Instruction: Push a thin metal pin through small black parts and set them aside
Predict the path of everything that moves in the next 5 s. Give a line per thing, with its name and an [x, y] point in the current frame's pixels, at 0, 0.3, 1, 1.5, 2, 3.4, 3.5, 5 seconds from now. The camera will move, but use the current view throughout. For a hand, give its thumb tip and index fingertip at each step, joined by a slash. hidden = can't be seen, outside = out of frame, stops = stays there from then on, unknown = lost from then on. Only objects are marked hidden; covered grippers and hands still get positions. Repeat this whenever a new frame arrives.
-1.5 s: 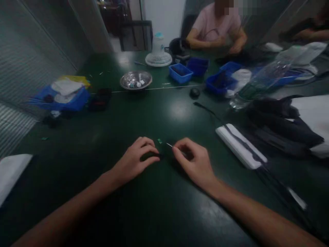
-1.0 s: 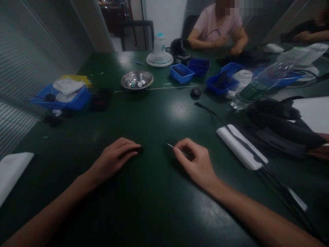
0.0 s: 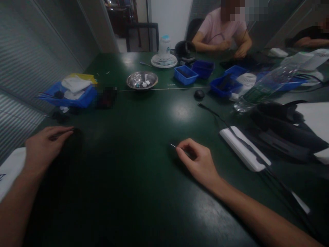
thin metal pin tool with black handle: [182, 150] [179, 153] [178, 158] [178, 161] [184, 148] [184, 150] [183, 150] [178, 159]
small black plastic part: [75, 131] [93, 133] [155, 151] [159, 156] [161, 151] [73, 127] [72, 127] [156, 158]
left hand: [71, 132]/[70, 129] [90, 135]/[89, 132] [159, 154]/[162, 152] [162, 158]/[166, 156] [163, 154]/[166, 151] [72, 128]/[67, 122] [72, 127]/[67, 123] [158, 162]/[165, 157]
right hand: [179, 149]/[178, 152] [176, 152]/[176, 154] [175, 159]/[174, 160] [172, 159]/[171, 160] [181, 148]/[181, 151] [180, 149]/[179, 152] [179, 150]/[179, 152] [173, 159]/[173, 160]

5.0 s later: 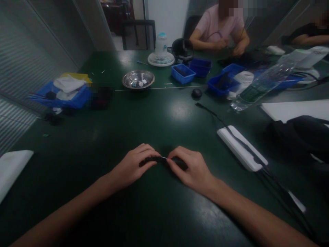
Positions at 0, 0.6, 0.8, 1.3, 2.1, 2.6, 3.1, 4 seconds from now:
small black plastic part: [153, 160] [69, 132] [68, 133] [68, 133] [69, 133] [118, 140] [154, 155] [153, 156]
left hand: [154, 164]/[162, 159] [63, 137]/[63, 132] [59, 143]/[57, 140] [55, 136]/[47, 135] [64, 132]/[66, 129] [116, 144]/[117, 140] [156, 157]/[162, 153] [158, 159]/[161, 156]

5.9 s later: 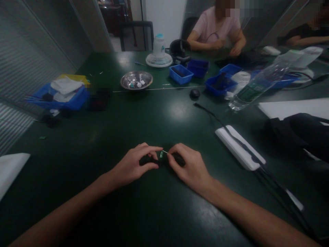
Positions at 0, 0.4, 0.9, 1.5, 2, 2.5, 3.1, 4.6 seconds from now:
thin metal pin tool with black handle: [175, 158] [180, 150] [179, 151] [179, 151] [179, 152] [178, 153] [171, 162] [167, 169]
small black plastic part: [153, 160] [158, 161] [116, 136] [80, 130] [78, 130] [107, 140] [147, 154] [154, 167]
left hand: [156, 166]/[163, 149] [158, 166]/[165, 161] [113, 144]/[117, 135] [79, 134]/[81, 125] [76, 133]/[78, 126] unknown
right hand: [170, 156]/[169, 159] [175, 149]/[175, 152] [175, 149]/[174, 152] [174, 151]/[174, 154] [174, 151]/[173, 154] [173, 152]/[173, 154] [166, 163]/[165, 163] [163, 167]/[162, 170]

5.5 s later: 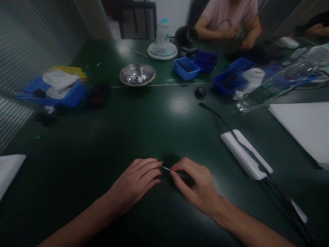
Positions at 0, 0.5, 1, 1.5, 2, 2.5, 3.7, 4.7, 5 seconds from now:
thin metal pin tool with black handle: [179, 175] [178, 179] [178, 183] [174, 195] [172, 200] [168, 201] [139, 180] stops
small black plastic part: [158, 174] [160, 179] [158, 188] [137, 215] [137, 214] [135, 215] [103, 166] [99, 171] [100, 171]
left hand: [157, 180]/[163, 172] [159, 186]/[164, 179] [158, 196]/[163, 186] [142, 222]/[149, 211] [140, 224]/[145, 206] [137, 222]/[143, 207] [104, 169]/[108, 159] [97, 176]/[104, 163] [95, 175]/[103, 161]
right hand: [174, 174]/[172, 175] [173, 177]/[170, 179] [172, 182]/[172, 182] [167, 197]/[168, 194] [164, 203]/[165, 198] [163, 206]/[162, 198] [133, 187]/[133, 178] stops

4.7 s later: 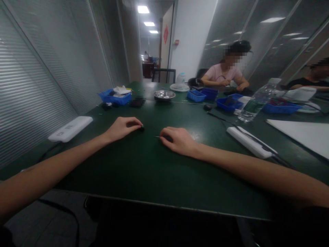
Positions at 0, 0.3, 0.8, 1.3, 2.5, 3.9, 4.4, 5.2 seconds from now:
thin metal pin tool with black handle: [166, 138] [165, 139] [166, 138] [181, 140] [180, 144] [181, 141] [181, 140] [182, 135]
small black plastic part: [140, 128] [140, 129] [140, 128] [151, 133] [167, 142] [167, 139] [167, 138] [151, 122]
left hand: [141, 127]/[142, 126] [139, 127]/[142, 125] [140, 128]/[142, 126] [150, 134]/[153, 131] [169, 146]/[173, 143] [168, 138]/[170, 139] [168, 137]/[172, 136] [152, 123]/[153, 121]
right hand: [162, 140]/[161, 138] [162, 140]/[161, 139] [162, 140]/[161, 139] [176, 144]/[175, 142] [176, 146]/[174, 144] [177, 142]/[175, 142] [177, 141]/[176, 141] [179, 135]/[179, 135]

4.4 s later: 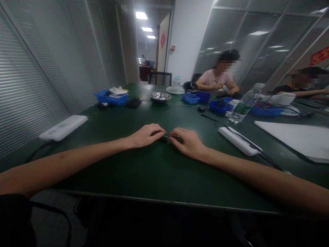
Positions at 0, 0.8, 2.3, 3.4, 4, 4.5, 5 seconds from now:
thin metal pin tool with black handle: [176, 139] [177, 134] [162, 156] stops
small black plastic part: [162, 137] [146, 122] [135, 118] [121, 115] stops
left hand: [164, 135]/[167, 135] [147, 123]/[149, 120] [137, 120]/[139, 118] [121, 116]/[119, 114] stops
right hand: [172, 139]/[171, 139] [174, 133]/[173, 134] [159, 157]/[158, 156] stops

